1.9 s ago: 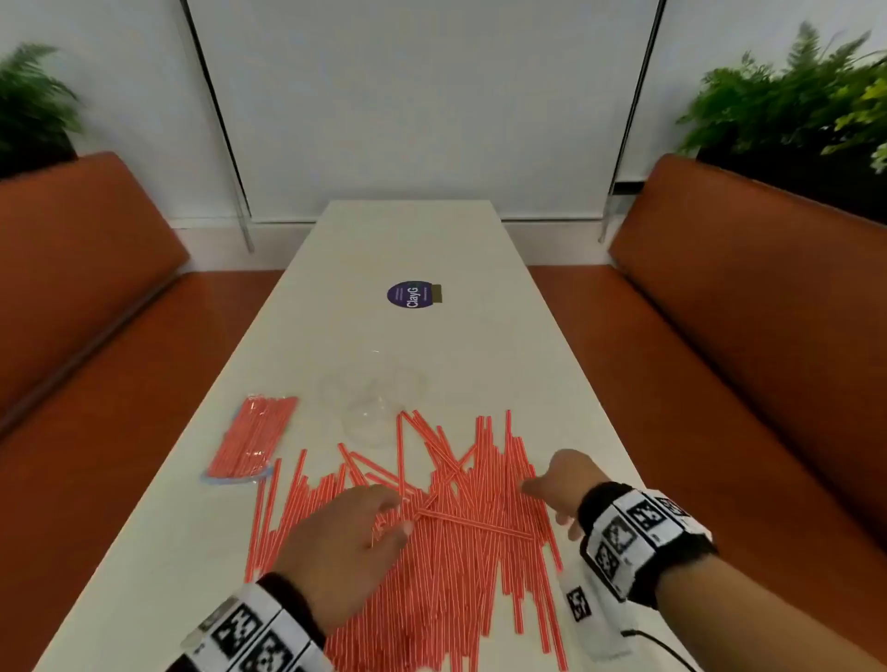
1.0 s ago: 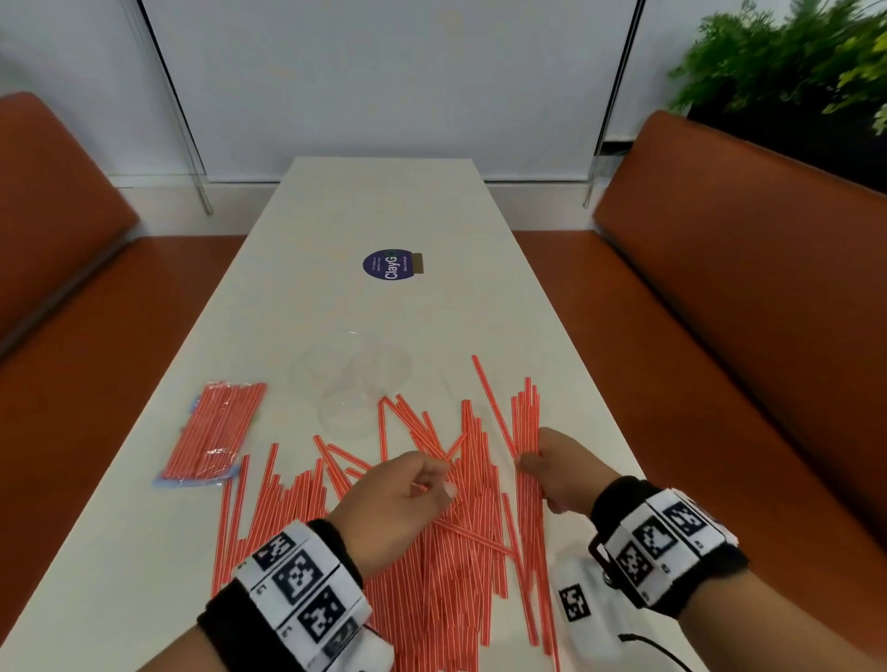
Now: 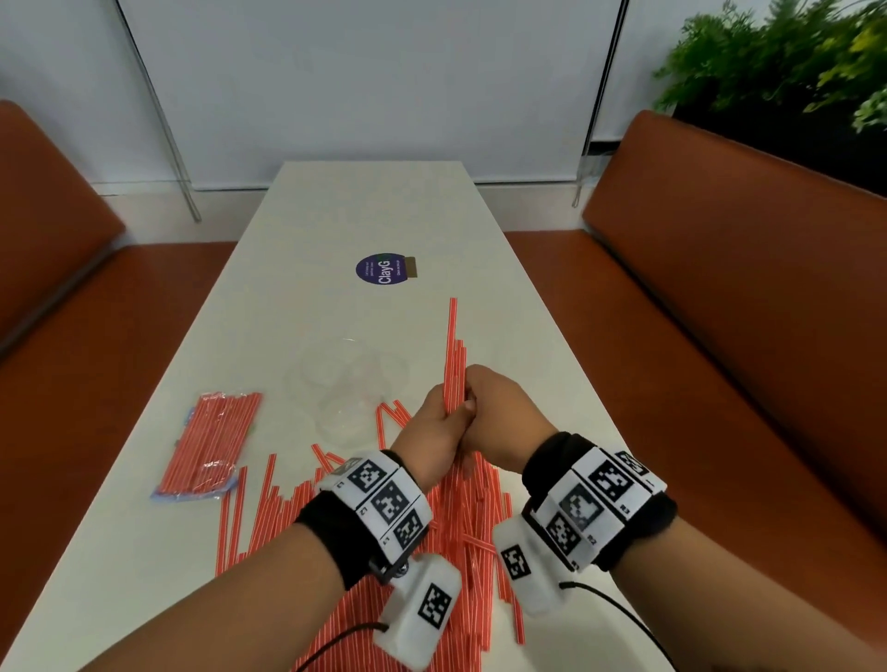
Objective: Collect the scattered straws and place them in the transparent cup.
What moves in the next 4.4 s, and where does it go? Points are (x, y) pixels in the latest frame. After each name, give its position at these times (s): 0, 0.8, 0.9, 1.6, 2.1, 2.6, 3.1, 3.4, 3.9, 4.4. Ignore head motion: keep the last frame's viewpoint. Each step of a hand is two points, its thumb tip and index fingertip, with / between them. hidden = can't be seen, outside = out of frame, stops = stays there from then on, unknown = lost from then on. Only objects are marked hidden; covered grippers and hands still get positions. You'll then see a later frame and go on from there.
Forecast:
bunch of red straws: (455, 402) (443, 408) (438, 406) (447, 416) (462, 449) (429, 401) (429, 416) (444, 424) (434, 439) (409, 412)
left hand: (475, 390)/(480, 385) (452, 381)/(464, 369) (444, 379)/(460, 373) (475, 401)/(475, 419) (491, 417)/(478, 453) (433, 370)/(451, 380) (401, 351)/(416, 342) (413, 362)/(448, 368) (401, 371)/(420, 367) (355, 371)/(358, 360)
right hand: (465, 430)/(456, 410) (461, 529)/(452, 466) (465, 518)/(445, 473) (449, 475)/(458, 502) (433, 370)/(417, 356) (433, 460)/(446, 467) (424, 458)/(454, 485) (424, 469)/(460, 499) (423, 510)/(434, 461) (384, 450)/(393, 366)

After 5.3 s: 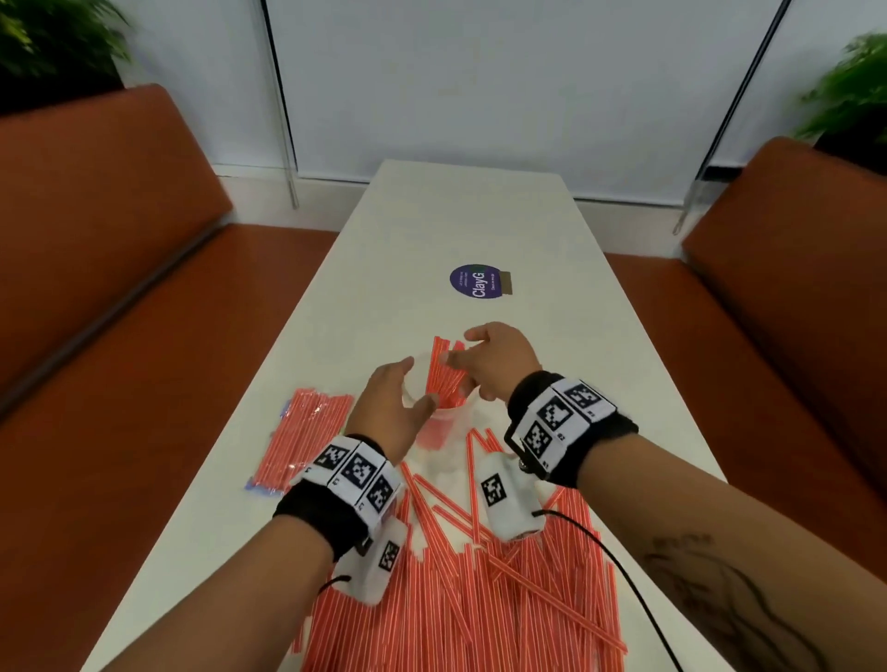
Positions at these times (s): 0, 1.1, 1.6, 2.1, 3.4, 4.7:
bunch of red straws: (443, 388) (465, 403) stops
bunch of red straws: hidden (577, 568) (629, 512) (589, 456) (575, 452) (512, 466)
left hand: (433, 391)/(408, 353) (524, 607)/(508, 550) (518, 597)/(502, 541) (661, 487)/(587, 443) (571, 479)/(578, 465) (534, 456)/(542, 500)
right hand: (443, 354)/(461, 340) (560, 560)/(588, 572) (621, 499)/(616, 504) (564, 471)/(569, 470) (546, 460)/(546, 454) (554, 475)/(551, 507)

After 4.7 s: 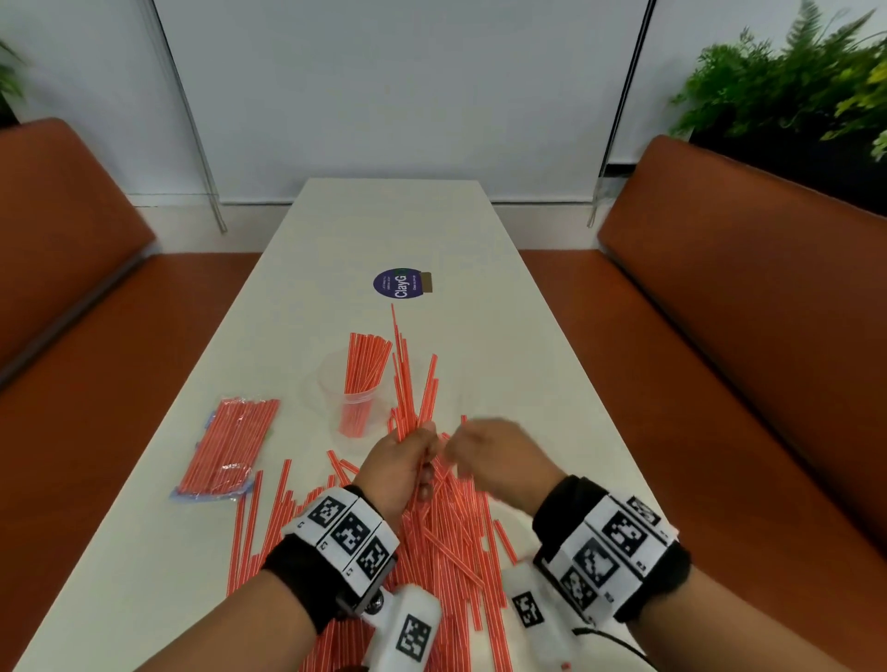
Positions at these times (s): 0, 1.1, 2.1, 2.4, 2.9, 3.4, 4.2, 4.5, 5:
bunch of red straws: (412, 432) (424, 464) (444, 437) (435, 427) (416, 439) (419, 440) (390, 481) (379, 475) (319, 352)
left hand: (433, 422)/(437, 455) (455, 452)/(435, 470) (420, 363)/(450, 392) (444, 389)/(444, 371) (383, 369)/(391, 360) (431, 418)/(445, 416) (403, 457)/(413, 454) (390, 450)/(406, 446) (322, 331)/(342, 353)
right hand: (444, 432)/(447, 461) (423, 389)/(406, 381) (412, 459)/(449, 489) (418, 496)/(433, 473) (444, 546)/(430, 466) (442, 510)/(450, 515) (465, 468)/(476, 480) (460, 436)/(471, 457) (370, 454)/(381, 436)

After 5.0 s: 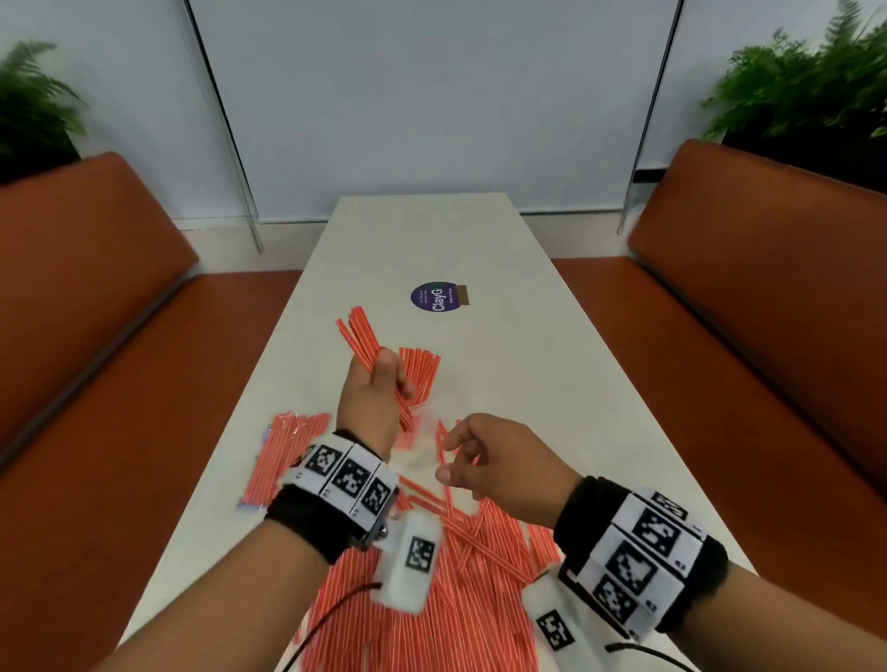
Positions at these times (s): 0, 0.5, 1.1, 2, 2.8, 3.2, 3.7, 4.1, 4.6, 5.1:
bunch of red straws: (378, 367) (394, 385) hidden hidden hidden hidden hidden hidden hidden hidden
bunch of red straws: hidden hidden hidden (509, 562) (528, 516) (526, 498) (517, 486) (506, 456) (458, 446) (488, 464)
bunch of red straws: hidden hidden hidden (384, 586) (371, 545) (369, 510) (384, 489) (394, 460) (387, 398) (438, 413)
pile of loose red straws: (437, 589) (437, 589) (437, 589) (451, 605) (446, 589) stops
left hand: (380, 347)/(401, 368) (401, 369)/(382, 360) (406, 477)/(384, 483) (421, 560)/(374, 547) (380, 532)/(373, 522) (382, 481)/(393, 496) (397, 451)/(405, 486) (405, 439)/(419, 460) (396, 355)/(417, 370) (459, 390)/(469, 407)
right hand: (432, 467)/(441, 449) (495, 482)/(498, 474) (581, 566)/(621, 586) (489, 533)/(509, 547) (517, 493)/(510, 498) (521, 489)/(508, 490) (512, 449)/(502, 493) (485, 435)/(480, 465) (430, 432)/(436, 464) (453, 446)/(476, 484)

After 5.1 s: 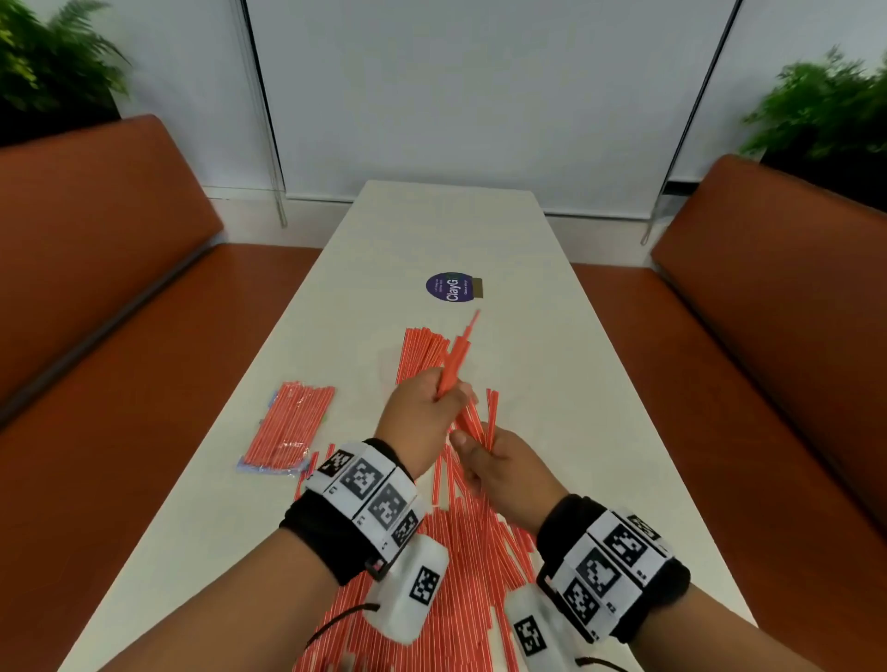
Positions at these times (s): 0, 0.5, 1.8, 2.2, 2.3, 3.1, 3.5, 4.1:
bunch of red straws: (484, 450) (529, 383) hidden hidden hidden hidden hidden hidden
bunch of red straws: (441, 395) (401, 421) (354, 334) (398, 329) (402, 348) hidden hidden hidden
left hand: (463, 375)/(472, 393) (417, 384)/(435, 404) (348, 293)/(362, 311) (402, 300)/(413, 320) (404, 322)/(406, 341) (421, 369)/(385, 318) (404, 348)/(368, 317) (308, 417)/(286, 397)
right hand: (452, 429)/(470, 467) (529, 314)/(532, 371) (459, 282)/(455, 274) (502, 345)/(496, 340) (499, 354)/(493, 348) (443, 374)/(438, 320) (461, 334)/(475, 296) (390, 462)/(396, 441)

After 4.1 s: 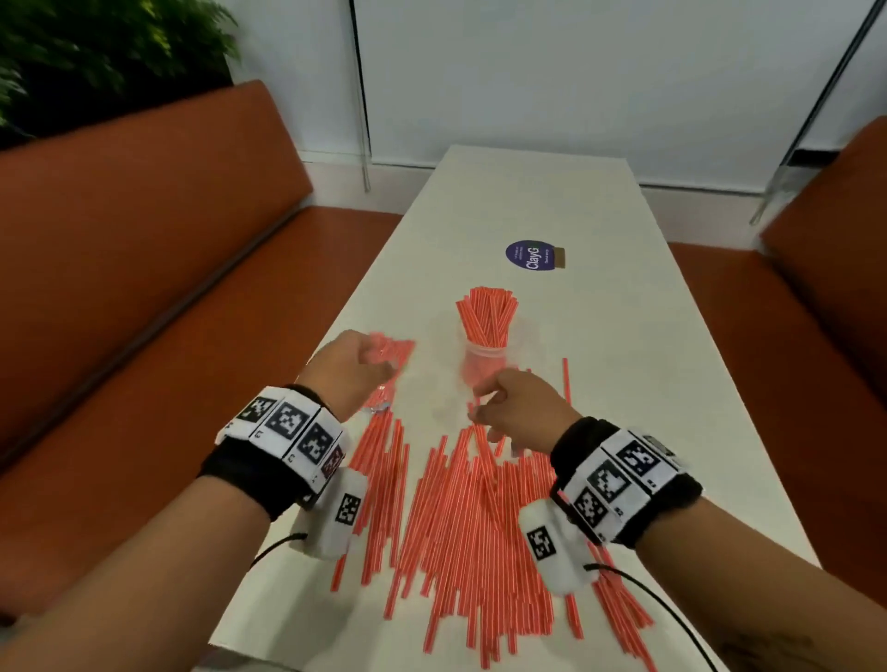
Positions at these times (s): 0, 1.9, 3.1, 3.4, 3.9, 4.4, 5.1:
bunch of red straws: (371, 485) (389, 441) (435, 277) (481, 221) (506, 330) hidden hidden
left hand: (396, 359)/(376, 340) (395, 431)/(390, 429) (437, 272)/(464, 273) (484, 221)/(505, 226) (502, 280)/(497, 260) (497, 337)/(475, 290) (463, 464)/(421, 460)
right hand: (468, 410)/(474, 392) (490, 414)/(466, 416) (540, 275)/(544, 258) (604, 308)/(608, 284) (609, 336)/(611, 316) (525, 344)/(527, 309) (548, 513)/(589, 511)

